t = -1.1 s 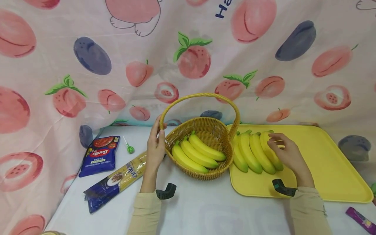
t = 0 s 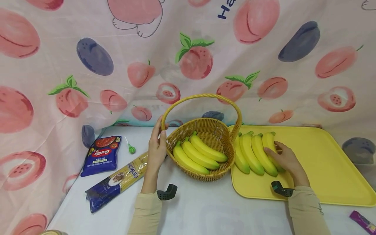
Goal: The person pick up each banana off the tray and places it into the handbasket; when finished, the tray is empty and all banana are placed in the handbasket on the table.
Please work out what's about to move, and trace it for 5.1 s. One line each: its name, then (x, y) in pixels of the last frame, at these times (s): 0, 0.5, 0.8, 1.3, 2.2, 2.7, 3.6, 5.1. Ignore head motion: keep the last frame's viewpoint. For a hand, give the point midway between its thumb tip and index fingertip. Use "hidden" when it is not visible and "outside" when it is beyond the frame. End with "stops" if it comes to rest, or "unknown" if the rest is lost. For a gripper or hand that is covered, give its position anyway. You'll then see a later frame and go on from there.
yellow banana: (272, 151) (272, 151) (270, 149) (264, 150) (247, 157) (237, 158) (209, 148) (185, 155)
right hand: (271, 145) (272, 143) (271, 142) (266, 146) (251, 162) (241, 162) (213, 151) (187, 156)

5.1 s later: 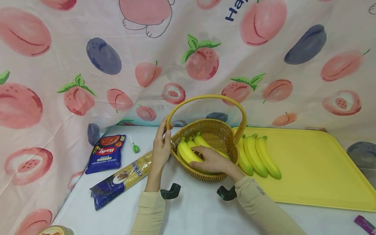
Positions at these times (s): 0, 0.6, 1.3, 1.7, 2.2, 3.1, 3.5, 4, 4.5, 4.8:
yellow banana: (266, 157) (266, 157) (266, 157) (266, 157) (266, 157) (266, 157) (273, 154) (274, 155) (274, 152) (276, 149)
right hand: (191, 156) (190, 156) (203, 151) (220, 149) (240, 144) (264, 143) (263, 148) (263, 148) (266, 145) (266, 143)

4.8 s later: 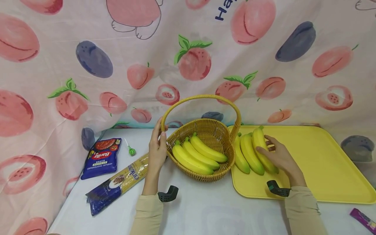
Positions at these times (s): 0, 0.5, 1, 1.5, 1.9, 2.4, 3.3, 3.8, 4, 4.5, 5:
yellow banana: (262, 150) (262, 149) (261, 146) (259, 142) (256, 141) (252, 141) (231, 147) (215, 145) (209, 145) (201, 147) (195, 150)
right hand: (261, 141) (262, 139) (261, 139) (260, 138) (257, 139) (253, 142) (232, 147) (214, 144) (208, 143) (198, 143) (195, 148)

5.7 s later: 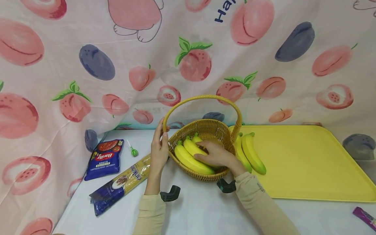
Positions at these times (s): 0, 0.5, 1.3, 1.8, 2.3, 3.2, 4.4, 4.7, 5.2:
yellow banana: (251, 154) (251, 154) (251, 154) (251, 154) (250, 154) (252, 153) (250, 147) stops
right hand: (196, 149) (204, 144) (231, 142) (251, 139) (249, 144) (252, 142) stops

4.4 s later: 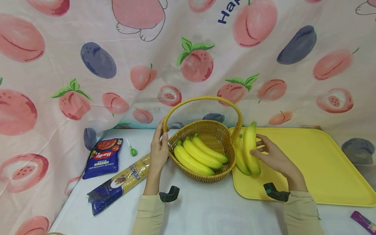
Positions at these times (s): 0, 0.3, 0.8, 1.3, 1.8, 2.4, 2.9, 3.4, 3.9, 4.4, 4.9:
yellow banana: (250, 148) (249, 148) (248, 147) (246, 145) (241, 144) (227, 142) (217, 142) (208, 143) (205, 146) (209, 147) (209, 147)
right hand: (253, 142) (252, 142) (251, 143) (250, 142) (245, 146) (231, 145) (218, 141) (206, 141) (204, 143) (211, 142) (240, 139)

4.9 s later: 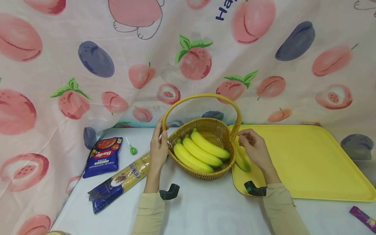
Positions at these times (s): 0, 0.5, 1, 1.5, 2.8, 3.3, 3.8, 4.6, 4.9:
yellow banana: (241, 159) (241, 159) (241, 158) (243, 154) (245, 146) (243, 147) (243, 153) (224, 141) (210, 135)
right hand: (239, 136) (238, 144) (238, 144) (243, 143) (250, 141) (248, 146) (248, 154) (232, 141) (218, 133)

